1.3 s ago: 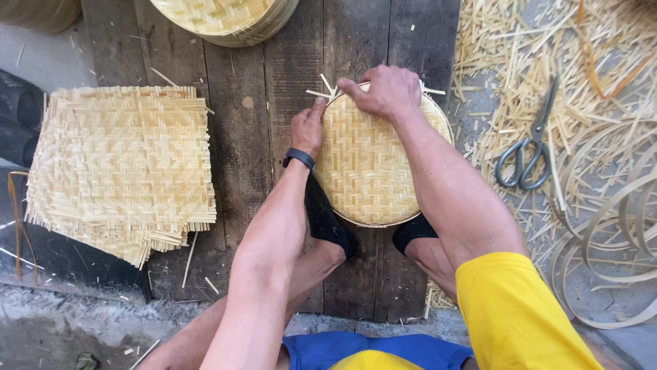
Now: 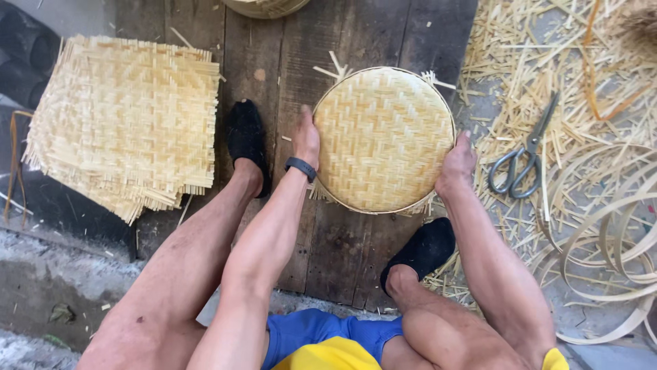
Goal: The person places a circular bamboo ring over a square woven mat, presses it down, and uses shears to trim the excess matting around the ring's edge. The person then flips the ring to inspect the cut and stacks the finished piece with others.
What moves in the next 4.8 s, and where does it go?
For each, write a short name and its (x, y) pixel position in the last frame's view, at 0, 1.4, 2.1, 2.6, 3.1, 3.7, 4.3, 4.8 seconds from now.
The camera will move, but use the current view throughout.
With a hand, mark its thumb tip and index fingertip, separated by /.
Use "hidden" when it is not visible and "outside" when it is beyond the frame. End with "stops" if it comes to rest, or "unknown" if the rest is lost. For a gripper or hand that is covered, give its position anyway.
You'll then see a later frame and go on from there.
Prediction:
woven bamboo mat: (383, 140) (396, 152) (389, 145) (390, 150) (392, 149) (383, 150) (392, 155) (389, 155)
bamboo ring: (383, 140) (395, 155) (386, 147) (388, 149) (392, 149) (385, 150) (394, 155) (392, 155)
metal shears: (529, 150) (529, 150) (492, 185) (473, 178) (466, 142) (482, 148) (488, 141) (462, 129)
left hand: (303, 96)/(311, 106) (366, 158)/(365, 118) (426, 167)/(376, 129) (421, 181)/(402, 137) (412, 191)/(408, 143) (395, 188)/(409, 141) (443, 188)/(419, 129) (420, 203)/(427, 143)
right hand: (472, 129)/(446, 128) (468, 148)/(483, 138) (471, 199)/(491, 190) (464, 183)/(482, 184) (464, 162)/(491, 158) (492, 160)/(499, 158) (489, 161)/(514, 156) (472, 151)/(500, 144)

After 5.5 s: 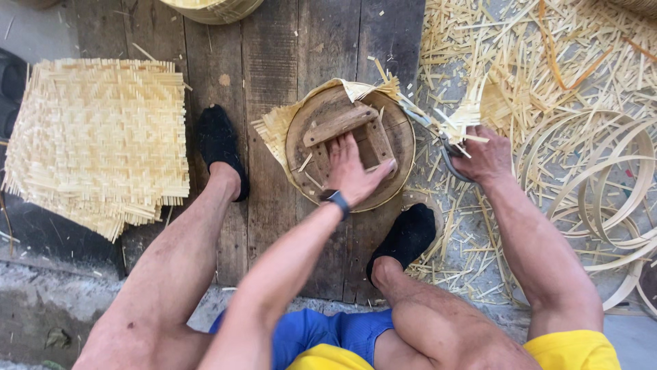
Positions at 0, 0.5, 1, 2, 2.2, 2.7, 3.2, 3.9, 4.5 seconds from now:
woven bamboo mat: (349, 145) (353, 145) (357, 147) (358, 147) (359, 149) (359, 154) hidden hidden hidden
metal shears: (439, 132) (445, 134) (430, 124) (422, 109) (444, 126) (449, 135) (457, 108) (560, 110) (478, 132)
left hand: (390, 165)/(349, 129) (395, 180)/(371, 136) (381, 196)/(380, 145) (404, 174)/(365, 128) (390, 186)/(375, 131) (378, 199)/(385, 147) (367, 202)/(387, 156) (375, 190)/(385, 153) (405, 97)/(395, 95)
right hand: (447, 149)/(466, 125) (447, 144)/(466, 134) (448, 118)/(453, 121) (430, 128)/(443, 116) (460, 139)/(469, 137) (451, 148)/(461, 127) (469, 126)/(476, 129) (543, 130)/(569, 135) (416, 157)/(418, 155)

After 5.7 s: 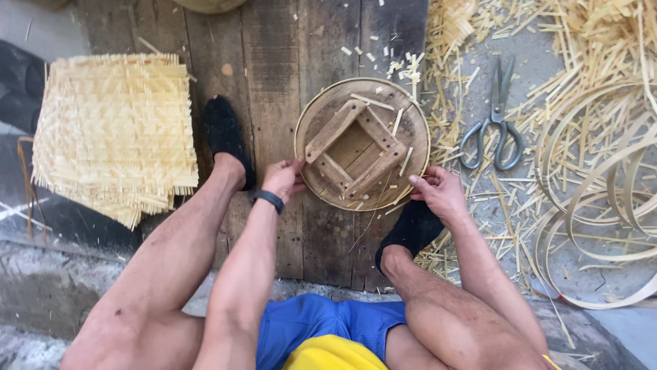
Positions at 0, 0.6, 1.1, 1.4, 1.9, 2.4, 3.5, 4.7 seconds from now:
round wooden mold with square base: (361, 144) (369, 114) (361, 103) (398, 119) (403, 140) (380, 130) (395, 143) (395, 143)
woven bamboo mat: hidden hidden hidden (427, 96) (321, 46) (381, 116) (389, 115) outside
bamboo ring: (361, 144) (370, 115) (372, 104) (429, 100) (321, 46) (381, 116) (389, 115) outside
left hand: (302, 155)/(298, 159) (336, 173)/(333, 178) (325, 153)/(308, 153) (353, 151)/(339, 113) (220, 42)/(239, 73) (314, 62)/(300, 72) (394, 193)/(392, 189) outside
right hand: (413, 177)/(419, 173) (423, 151)/(426, 152) (401, 126)/(404, 106) (454, 108)/(426, 96) (463, 148)/(430, 132) (460, 162)/(431, 159) (446, 163)/(455, 159) (448, 185)/(446, 186)

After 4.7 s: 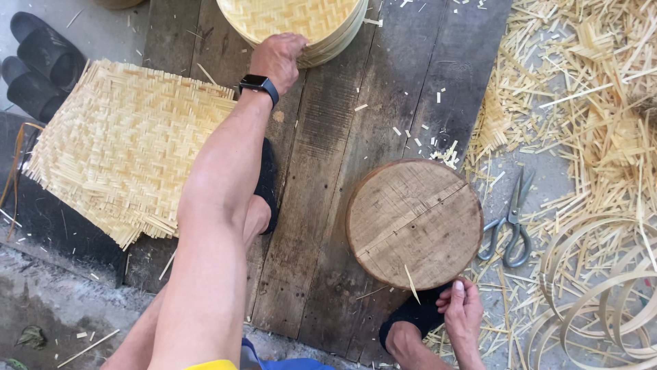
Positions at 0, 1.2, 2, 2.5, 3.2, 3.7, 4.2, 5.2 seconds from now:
woven bamboo mat: (289, 0) hidden hidden hidden (297, 27) stops
bamboo ring: (289, 2) hidden hidden hidden (297, 27) stops
woven bamboo mat: (133, 146) (338, 136) (399, 202) (434, 231) (370, 184) (405, 224) stops
bamboo ring: (626, 329) (626, 329) (626, 329) (626, 329) (626, 329) outside (557, 267) (451, 283)
left hand: (286, 49)/(306, 42) (324, 227)/(352, 211) (331, 198)/(324, 194) (399, 290)/(394, 289) (316, 194)/(296, 173) (360, 178)/(346, 154) (426, 226)/(455, 214) (398, 231)/(384, 258)
right hand: (456, 283)/(452, 281) (485, 250)/(456, 234) (400, 253)/(422, 226) (388, 253)/(400, 226) (580, 267)/(623, 279) outside outside (444, 251)/(499, 249)

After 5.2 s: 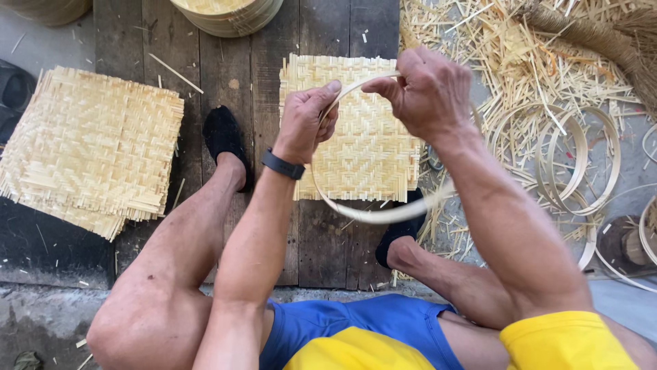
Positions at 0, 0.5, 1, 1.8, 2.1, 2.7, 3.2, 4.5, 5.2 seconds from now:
woven bamboo mat: (352, 128) (352, 128) (352, 128) (352, 128) (352, 128) (352, 128) (352, 128) (352, 112) (341, 126)
bamboo ring: (395, 146) (383, 142) (359, 107) (347, 107) (347, 117) (324, 117) (327, 116) (345, 121) (339, 129)
left hand: (335, 84)/(332, 113) (327, 84)/(330, 111) (267, 86)/(289, 102) (261, 98)/(272, 105) (287, 121)/(280, 108) (270, 122)/(264, 117) (271, 122)/(265, 118) (331, 52)/(327, 56) (330, 60)/(322, 69)
right hand: (373, 93)/(414, 91) (409, 60)/(436, 92) (442, 88)/(428, 85) (418, 105)/(419, 101) (406, 122)/(409, 112) (385, 112)/(389, 108) (391, 109)/(394, 105) (353, 51)/(354, 45) (384, 69)/(377, 84)

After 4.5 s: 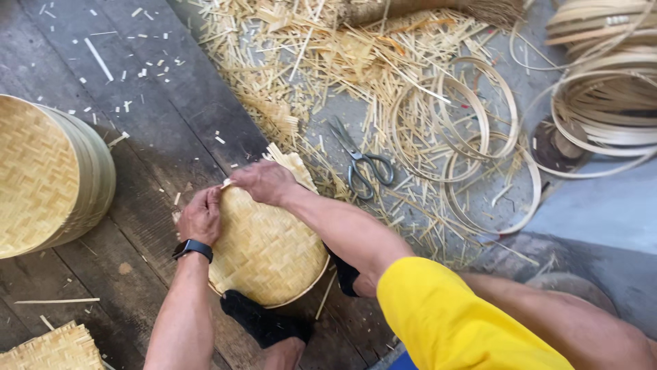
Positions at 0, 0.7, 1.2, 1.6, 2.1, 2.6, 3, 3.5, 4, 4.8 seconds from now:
round wooden mold with square base: hidden hidden hidden hidden hidden hidden (276, 248) (285, 264) (299, 267) (285, 260)
metal shears: (357, 157) (357, 157) (357, 157) (357, 157) (357, 157) (357, 157) (357, 157) (357, 157) (357, 157) (374, 213)
woven bamboo mat: (265, 236) (268, 242) (273, 253) (277, 253) (266, 229) (275, 254) (275, 245) (284, 262) (298, 266) (286, 257)
bamboo ring: (267, 241) (269, 242) (275, 252) (278, 252) (266, 229) (275, 254) (277, 247) (285, 264) (299, 267) (285, 259)
left hand: (215, 190)/(216, 190) (222, 188)/(222, 197) (217, 208)/(217, 215) (211, 224)/(215, 234) (161, 285)/(180, 286) (202, 281)/(222, 275) (186, 285)/(218, 265) (284, 279)/(243, 279) (283, 276)/(249, 267) (329, 251)/(285, 230)
right hand: (232, 182)/(232, 172) (274, 171)/(279, 180) (284, 182)/(302, 201) (300, 182)/(309, 184) (370, 175)/(395, 170) (320, 206)/(309, 219) (335, 197)/(317, 208) (288, 251)/(262, 232) (328, 228)/(327, 214) (383, 247)/(392, 230)

